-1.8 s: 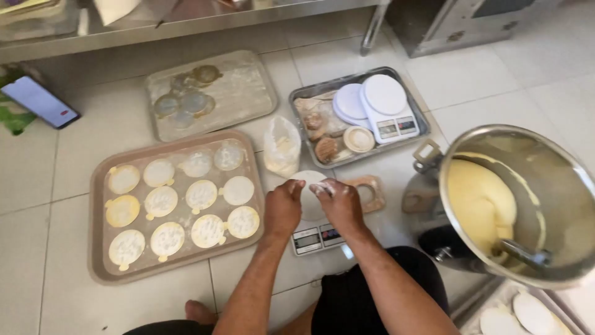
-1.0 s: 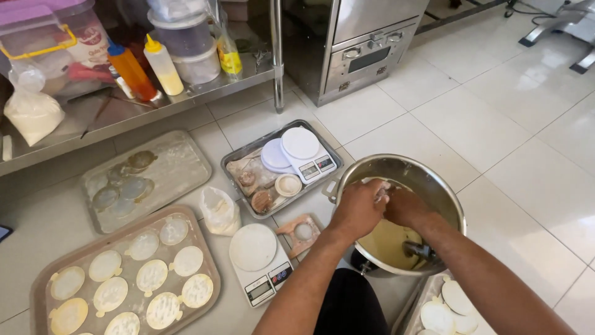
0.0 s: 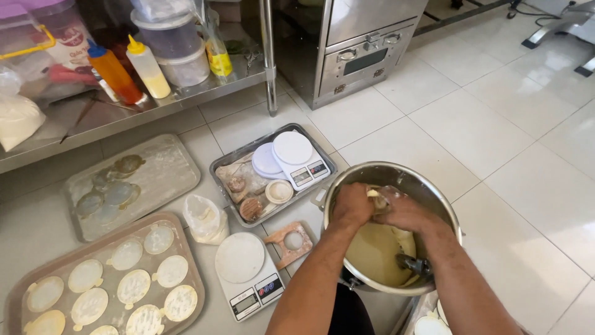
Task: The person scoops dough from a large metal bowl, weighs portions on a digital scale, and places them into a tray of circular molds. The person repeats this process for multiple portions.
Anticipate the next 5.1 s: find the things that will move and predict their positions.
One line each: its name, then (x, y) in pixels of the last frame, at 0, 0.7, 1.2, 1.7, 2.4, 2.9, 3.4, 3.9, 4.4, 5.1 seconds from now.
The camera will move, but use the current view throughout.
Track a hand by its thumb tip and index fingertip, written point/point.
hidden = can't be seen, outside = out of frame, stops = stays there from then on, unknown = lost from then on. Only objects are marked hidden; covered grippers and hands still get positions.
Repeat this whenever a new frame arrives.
pale yellow dough portion: (376, 197) (385, 186) (377, 196) (400, 195) (411, 188) (405, 200) (406, 186) (231, 265) (222, 263) (235, 260)
left hand: (372, 199)/(368, 196) (376, 205)/(373, 199) (385, 203)/(369, 183) (398, 208)/(386, 211) (389, 201)/(386, 202) (375, 210)/(384, 208) (385, 224)/(387, 185) (237, 266)/(232, 268) (227, 274)/(222, 251) (228, 279)/(220, 246)
right hand: (368, 225)/(372, 197) (388, 185)/(384, 172) (378, 209)/(380, 195) (399, 202)/(396, 197) (419, 189)/(410, 186) (398, 198)/(395, 199) (422, 196)/(401, 172) (247, 283)/(235, 244) (224, 268)/(219, 252) (244, 261)/(237, 252)

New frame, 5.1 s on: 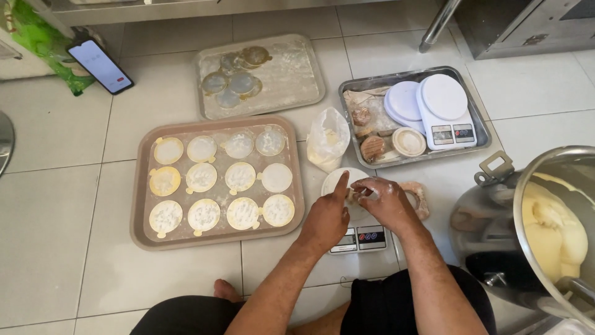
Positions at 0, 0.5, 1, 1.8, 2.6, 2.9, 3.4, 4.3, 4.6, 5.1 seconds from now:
pale yellow dough portion: (353, 195) (355, 197) (360, 191) (360, 191) (356, 190) (359, 192) (351, 190) (364, 188) (346, 194) (352, 192)
left hand: (343, 211)/(345, 174) (335, 210)/(338, 178) (334, 207)/(337, 181) (333, 205)/(334, 182) (345, 204)/(346, 184) (359, 199)/(357, 184) (351, 190)/(352, 181) (357, 194)/(358, 190) (345, 196)/(347, 193) (352, 194)/(351, 189)
right hand: (359, 199)/(353, 187) (361, 193)/(352, 184) (374, 184)/(365, 172) (388, 181)/(383, 168) (368, 193)/(366, 183) (370, 191)/(364, 180) (361, 195)/(357, 180) (384, 184)/(384, 177) (431, 169)/(427, 164) (361, 204)/(359, 187)

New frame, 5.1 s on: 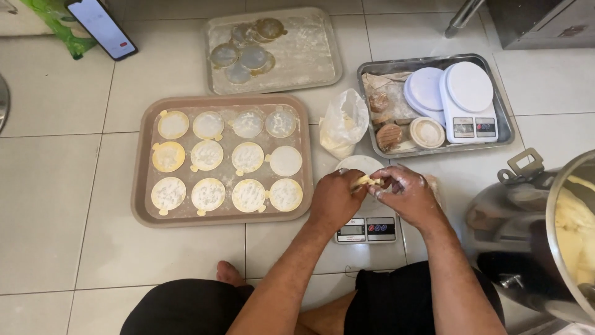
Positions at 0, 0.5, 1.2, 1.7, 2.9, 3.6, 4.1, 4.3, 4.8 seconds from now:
pale yellow dough portion: (365, 181) (361, 187) (365, 183) (372, 188) (377, 178) (374, 168) (372, 163) stops
small dough scrap: hidden (410, 180) (374, 171) (380, 162) (386, 157) (387, 160) (363, 172) (365, 169) (361, 167)
left hand: (365, 184)/(364, 178) (360, 189)/(363, 183) (371, 196)/(354, 162) (382, 200)/(364, 159) (372, 176)/(351, 151) (366, 171)/(358, 161) (360, 173)/(364, 164) (359, 175)/(363, 167) (361, 172)/(359, 166)
right hand: (373, 194)/(373, 177) (416, 178)/(410, 176) (385, 188)/(376, 173) (385, 186)/(382, 161) (395, 172)/(390, 157) (399, 176)/(390, 159) (384, 192)/(369, 170) (384, 191)/(369, 167) (383, 192)/(366, 164)

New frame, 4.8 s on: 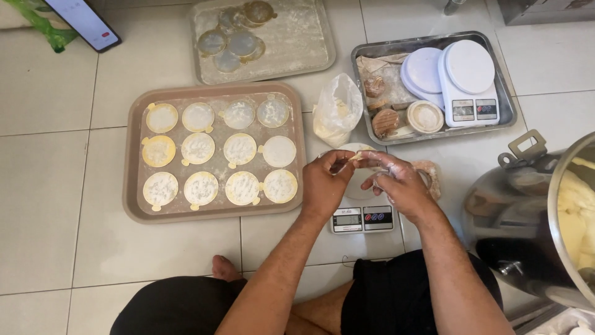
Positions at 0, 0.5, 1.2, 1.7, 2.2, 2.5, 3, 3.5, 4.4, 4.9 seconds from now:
pale yellow dough portion: (368, 154) (368, 154) (367, 158) (366, 153) (282, 177) (279, 177) (278, 188) stops
small dough scrap: (356, 157) (348, 161) (303, 139) (277, 132) (260, 123) (258, 120) (263, 121) (271, 126) outside hidden
left hand: (355, 162)/(353, 156) (354, 165)/(347, 160) (312, 151)/(303, 136) (281, 140)/(276, 130) (265, 131)/(263, 123) (264, 127)/(261, 119) (268, 127)/(265, 119) (274, 134)/(272, 125) outside outside
right hand: (379, 183)/(361, 154) (382, 184)/(374, 138) (365, 166)/(380, 132) (369, 157)/(386, 129) (289, 184)/(294, 148) (291, 185)/(289, 154) (290, 187)/(279, 171) (301, 183)/(296, 158) (581, 216)/(577, 188) outside

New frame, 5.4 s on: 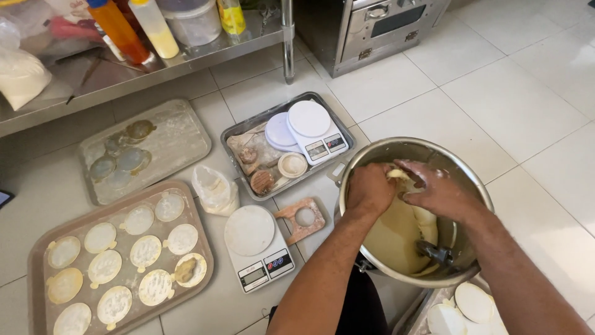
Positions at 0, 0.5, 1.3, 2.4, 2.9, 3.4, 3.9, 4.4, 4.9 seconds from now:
pale yellow dough portion: (400, 177) (405, 175) (404, 173) (417, 170) (435, 175) (518, 114) (269, 237) (182, 234) (187, 234)
left hand: (395, 177)/(394, 175) (398, 181)/(394, 155) (391, 183)/(388, 176) (401, 185)/(403, 179) (416, 190)/(415, 180) (415, 207)/(402, 157) (270, 257)/(257, 223) (192, 245)/(187, 219) (191, 242)/(186, 219)
right hand: (403, 197)/(401, 164) (393, 188)/(397, 166) (407, 194)/(404, 166) (416, 174)/(418, 159) (438, 176)/(444, 158) outside (286, 243)/(271, 223) (210, 252)/(210, 195) (234, 232)/(226, 192)

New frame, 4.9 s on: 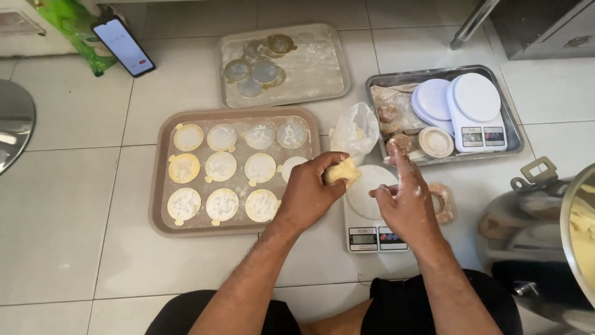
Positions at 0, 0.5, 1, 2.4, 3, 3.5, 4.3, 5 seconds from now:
pale yellow dough portion: (342, 172) (361, 191) (363, 182) (369, 195) (364, 194) (350, 193) (378, 187) (376, 196)
left hand: (345, 182)/(346, 157) (367, 197)/(373, 172) (350, 187)/(340, 136) (377, 209)/(371, 189) (354, 200)/(360, 191) (340, 198)/(343, 191) (392, 209)/(366, 161) (400, 219)/(369, 171)
right hand: (385, 190)/(394, 145) (381, 188)/(377, 164) (385, 184)/(384, 170) (384, 201)/(384, 186) (363, 206)/(364, 187) (472, 187)/(462, 175) (386, 189)/(391, 165) (396, 189)/(394, 166)

